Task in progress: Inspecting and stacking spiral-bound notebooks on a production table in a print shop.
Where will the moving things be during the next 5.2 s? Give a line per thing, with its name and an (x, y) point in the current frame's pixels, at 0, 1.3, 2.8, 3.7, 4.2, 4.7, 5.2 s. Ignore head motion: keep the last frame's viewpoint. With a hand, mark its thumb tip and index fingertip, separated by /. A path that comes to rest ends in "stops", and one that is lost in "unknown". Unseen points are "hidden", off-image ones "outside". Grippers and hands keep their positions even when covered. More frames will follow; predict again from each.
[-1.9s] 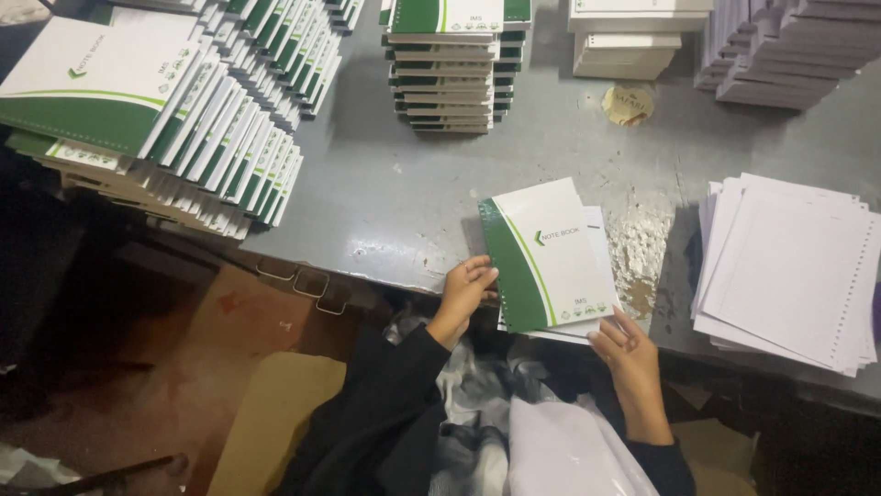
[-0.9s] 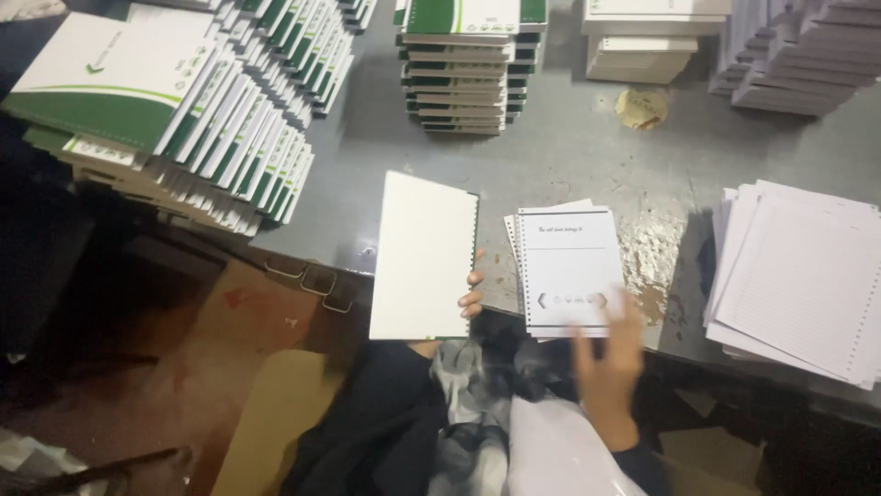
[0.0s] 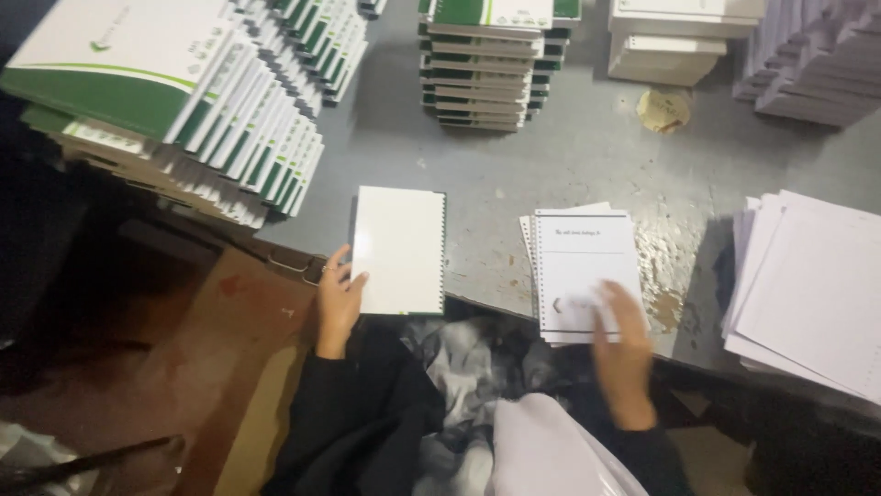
block of punched notebook pages: (588, 274) (579, 284) (664, 286) (553, 306) (586, 289) (602, 281) (578, 251)
white punched notebook back cover: (527, 236) (527, 236) (552, 274) (511, 251) stops
left hand: (365, 275)/(345, 246) (534, 314)/(521, 320) (572, 333)/(556, 287) (520, 279)/(529, 271) (543, 281)/(544, 266) (562, 285)/(551, 225) (547, 247)/(532, 242)
right hand: (596, 310)/(599, 290) (624, 361)/(642, 340) (685, 343)/(707, 315) (513, 381)/(527, 334) (611, 302)/(618, 277) (609, 294)/(624, 262) (591, 294)/(613, 280)

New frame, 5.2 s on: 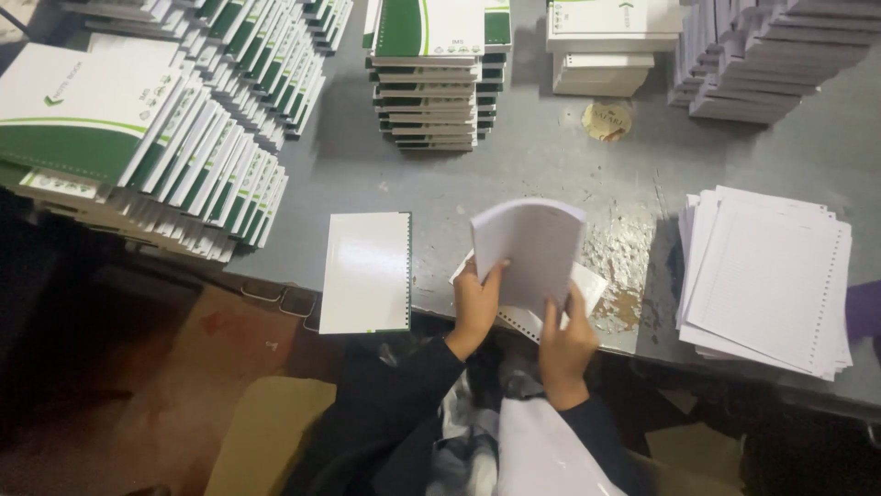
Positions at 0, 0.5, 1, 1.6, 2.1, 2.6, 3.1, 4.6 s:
block of punched notebook pages: (529, 259) (524, 286) (535, 289) (544, 291) (544, 279) stops
left hand: (504, 259)/(491, 255) (494, 283)/(478, 266) (508, 280)/(496, 263) (554, 271)/(553, 277) (553, 267)/(559, 275) (555, 268)/(561, 274) (554, 267)/(560, 273) (559, 273)/(562, 268)
right hand: (550, 300)/(567, 285) (552, 310)/(569, 297) (564, 308)/(574, 294) (592, 285)/(579, 273) (551, 291)/(582, 260) stops

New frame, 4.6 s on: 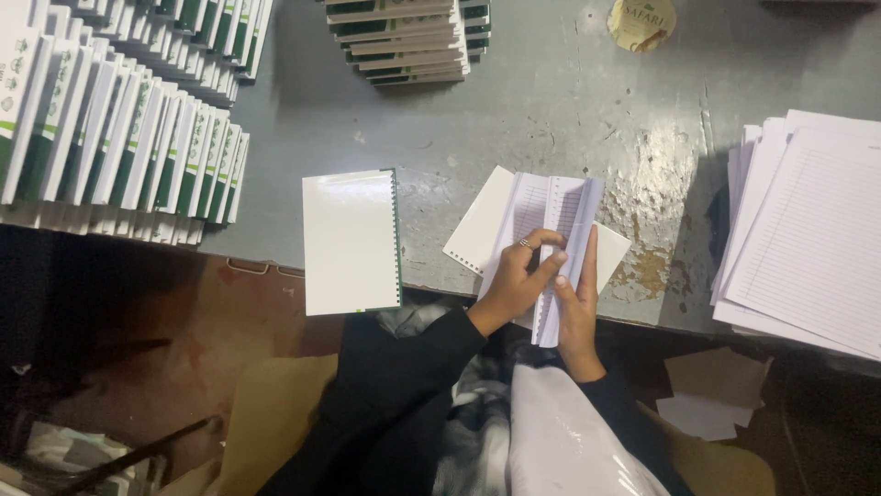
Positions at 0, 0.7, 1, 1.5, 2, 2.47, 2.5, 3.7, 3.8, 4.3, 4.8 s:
block of punched notebook pages: (544, 255) (544, 255) (543, 255) (543, 256) (544, 256) (547, 264) (548, 265) (547, 265) (545, 268) (599, 263) (547, 272)
white punched notebook back cover: (483, 225) (483, 225) (483, 225) (483, 225) (483, 225) (483, 225) (483, 225) (483, 225) (483, 225) (527, 253) (533, 276)
left hand: (563, 253)/(568, 244) (559, 249)/(567, 242) (561, 252)/(566, 242) (558, 249)/(566, 245) (562, 251)/(566, 246) (538, 243)/(541, 246) (539, 243)/(541, 246) (492, 307)/(496, 319) (494, 308)/(497, 323) (497, 304)/(495, 264) (479, 259)/(474, 250)
right hand: (552, 273)/(592, 228) (551, 273)/(591, 228) (552, 273)/(592, 228) (549, 273)/(591, 228) (551, 273)/(591, 229) (595, 280)/(613, 249) (595, 282)/(602, 254) (831, 308)/outside (667, 325)/(683, 299) (639, 326)/(648, 310) (588, 298)/(605, 277)

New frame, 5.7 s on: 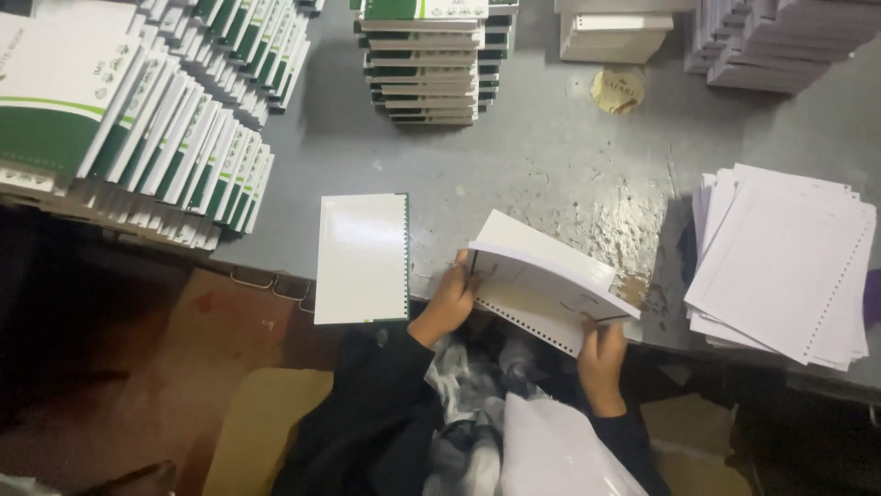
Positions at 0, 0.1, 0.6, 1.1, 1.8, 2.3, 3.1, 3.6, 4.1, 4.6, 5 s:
block of punched notebook pages: (551, 282) (554, 284) (562, 276) (537, 285) (535, 257) (544, 266) (556, 272) (556, 281) (552, 272) (540, 271) (540, 270)
white punched notebook back cover: (537, 282) (537, 282) (529, 304) (524, 304) (513, 303) (519, 313) (525, 321) (525, 321) (525, 321) (525, 321) hidden
left hand: (482, 271)/(488, 252) (482, 270)/(486, 251) (473, 307)/(479, 266) (457, 308)/(458, 319) (482, 313)/(460, 257) (477, 311)/(461, 246) (482, 262)/(489, 252) (472, 266)/(474, 253) (470, 261)/(472, 249) (475, 268)/(470, 255) (477, 267)/(471, 258)
right hand: (592, 317)/(592, 305) (599, 318)/(598, 310) (602, 314)/(617, 299) (581, 316)/(598, 304) (585, 279)/(599, 259) (585, 289)/(601, 270) (605, 302)/(607, 289) (605, 301)/(605, 292) (611, 293)/(618, 284) (600, 302)/(612, 295) (603, 296)/(611, 293)

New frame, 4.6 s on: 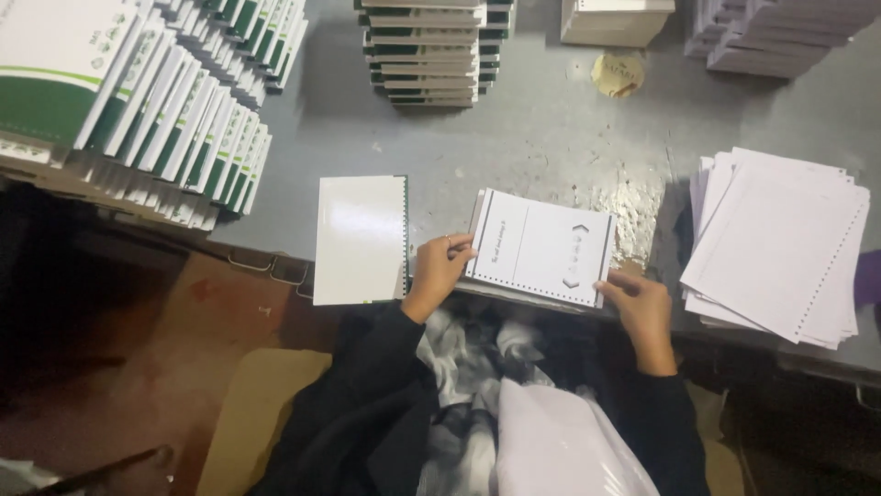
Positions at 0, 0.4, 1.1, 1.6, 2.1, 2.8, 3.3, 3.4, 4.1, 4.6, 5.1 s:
green and white notebook front cover: (362, 240) (362, 240) (362, 240) (362, 240) (362, 240) (362, 240) (363, 238) (361, 240) (485, 239) (513, 288) (532, 261)
left hand: (475, 249)/(470, 236) (477, 247)/(471, 239) (478, 249)/(470, 238) (478, 251)/(467, 239) (479, 252)/(466, 240) (482, 253)/(467, 237) (371, 306)/(370, 243) (369, 304)/(368, 248) (451, 283)/(470, 271) (411, 256)/(418, 229) (466, 233)/(461, 215)
right hand: (599, 284)/(610, 277) (601, 277)/(609, 275) (602, 275)/(609, 272) (596, 275)/(604, 275) (595, 274)/(604, 275) (592, 275)/(604, 276) (613, 293)/(613, 280) (607, 293)/(605, 277) (489, 323)/(493, 305) (596, 299)/(584, 285) (588, 286)/(608, 262)

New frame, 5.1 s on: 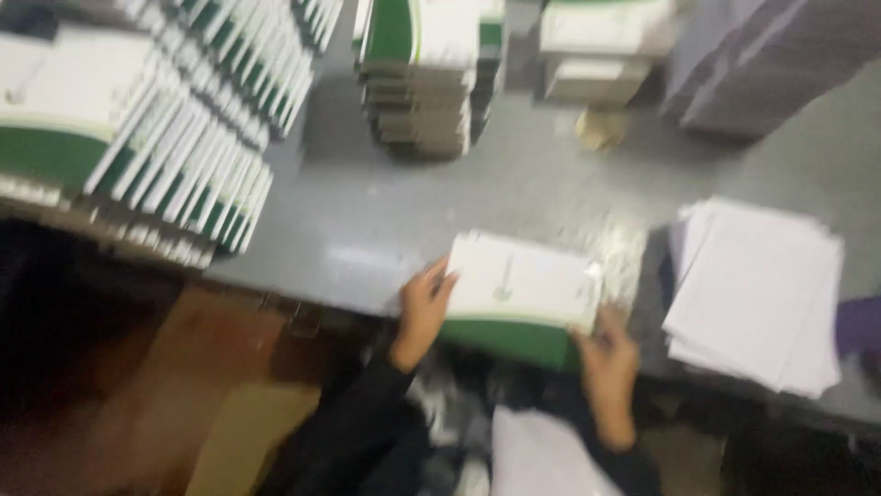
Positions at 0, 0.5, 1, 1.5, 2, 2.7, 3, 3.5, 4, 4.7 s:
green and white notebook front cover: (520, 303) (530, 288) (529, 288) (528, 290) (529, 290) (519, 333) (516, 361) (525, 297) (516, 296) (448, 304)
block of punched notebook pages: (523, 296) (525, 290) (525, 286) (525, 288) (529, 286) (516, 334) (506, 366) (506, 298) (489, 301) (379, 341)
left hand: (455, 275)/(452, 257) (481, 274)/(464, 247) (479, 281)/(462, 252) (478, 282)/(463, 254) (471, 287)/(451, 261) (453, 338)/(438, 309) (457, 364)/(449, 345) (443, 301)/(449, 278) (446, 291)/(451, 272) (374, 278)/(384, 259)
right hand: (575, 330)/(594, 306) (579, 303)/(607, 287) (573, 307)/(601, 292) (571, 308)/(599, 296) (592, 315)/(607, 303) (573, 377)/(601, 355) (576, 397)/(603, 373) (574, 329)/(588, 314) (574, 326)/(633, 256) (494, 283)/(492, 257)

